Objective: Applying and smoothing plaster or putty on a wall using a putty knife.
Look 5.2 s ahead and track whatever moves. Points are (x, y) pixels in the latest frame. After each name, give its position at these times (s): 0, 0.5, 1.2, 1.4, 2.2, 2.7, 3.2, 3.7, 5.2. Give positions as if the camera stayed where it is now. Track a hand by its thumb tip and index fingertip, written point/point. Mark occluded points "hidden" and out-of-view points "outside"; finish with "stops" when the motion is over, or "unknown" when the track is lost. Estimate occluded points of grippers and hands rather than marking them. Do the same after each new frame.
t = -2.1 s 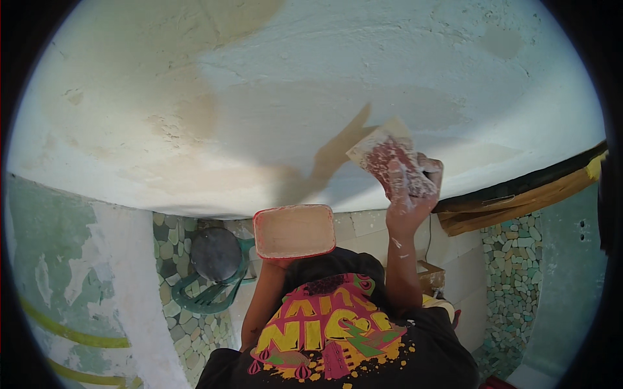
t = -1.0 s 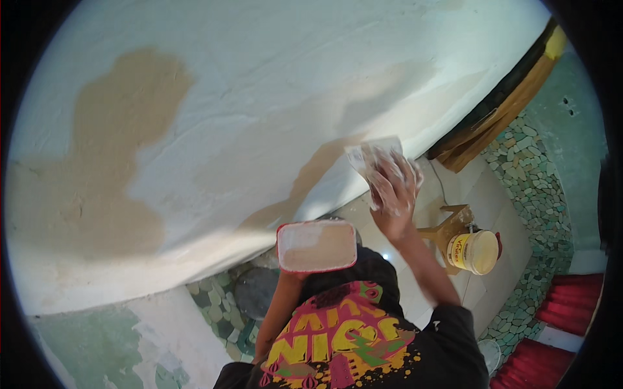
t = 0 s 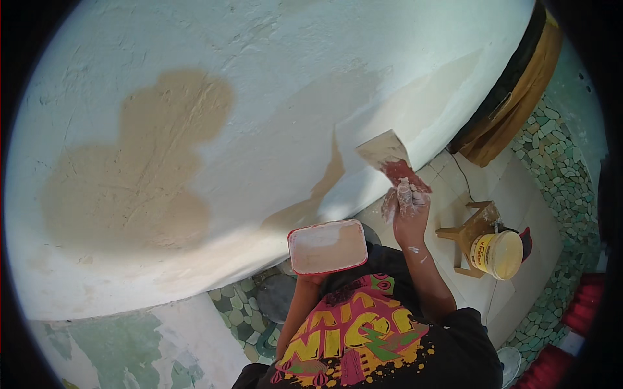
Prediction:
wide putty knife with red handle: (390, 159) (385, 176) (333, 132) (335, 135) (353, 140) (379, 99) (385, 105) (383, 106) (363, 136)
right hand: (396, 188)/(388, 168) (404, 186)/(404, 184) (359, 151)/(339, 140) (361, 148)/(333, 129) (363, 162)/(344, 144) (384, 121)/(373, 103) (395, 121)/(377, 108) (389, 120)/(377, 102) (370, 149)/(360, 127)

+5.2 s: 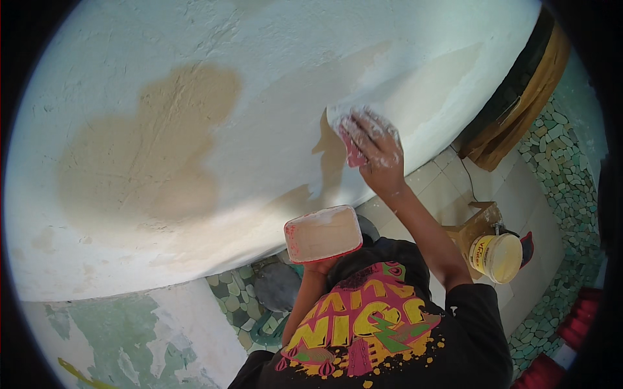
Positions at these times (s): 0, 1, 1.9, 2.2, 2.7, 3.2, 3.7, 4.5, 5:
wide putty knife with red handle: (350, 130) (350, 240) (376, 190) (391, 146) (344, 123) (334, 137) (338, 138) (338, 140) (340, 146)
red rectangular putty tub: (323, 234) (356, 233) (341, 236) (331, 230) (331, 232) (328, 233) (323, 241) (317, 241) (318, 244)
left hand: (298, 224)/(329, 210) (314, 226)/(346, 208) (304, 231)/(328, 214) (298, 223)/(324, 209) (294, 227)/(320, 212) (293, 225)/(320, 210) (295, 227)/(323, 214) (298, 226)/(333, 220) (297, 227)/(330, 220)
right hand: (358, 143)/(347, 121) (358, 244)/(345, 235) (383, 190)/(375, 173) (393, 153)/(396, 137) (350, 145)/(343, 112) (345, 163)/(338, 126) (347, 159)/(338, 130) (342, 165)/(326, 137) (350, 170)/(335, 145)

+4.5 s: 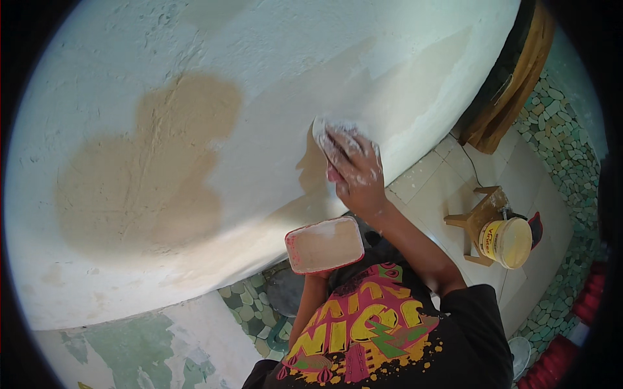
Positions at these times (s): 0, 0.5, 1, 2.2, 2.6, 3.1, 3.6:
wide putty knife with red handle: (336, 142) (338, 149) (344, 140) (332, 131) (324, 138) (364, 116) (362, 133)
right hand: (343, 167)/(323, 140) (351, 172)/(333, 149) (348, 169)/(340, 160) (334, 160)/(319, 145) (327, 172)/(313, 150) (365, 139)/(356, 124) (362, 152)/(352, 139)

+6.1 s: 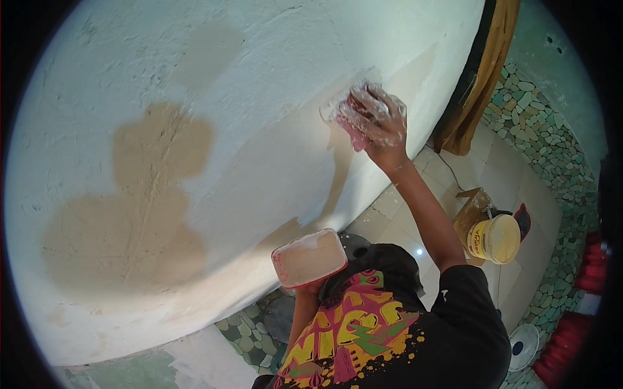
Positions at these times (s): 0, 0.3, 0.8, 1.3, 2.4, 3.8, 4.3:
wide putty knife with red handle: (352, 111) (353, 119) (339, 121) (341, 113) (348, 113) (346, 118) (342, 106)
right hand: (352, 128)/(343, 111) (352, 139)/(346, 123) (346, 139)/(339, 121) (339, 138)/(336, 112) (348, 132)/(344, 111) (351, 140)/(345, 120) (347, 135)/(345, 110)

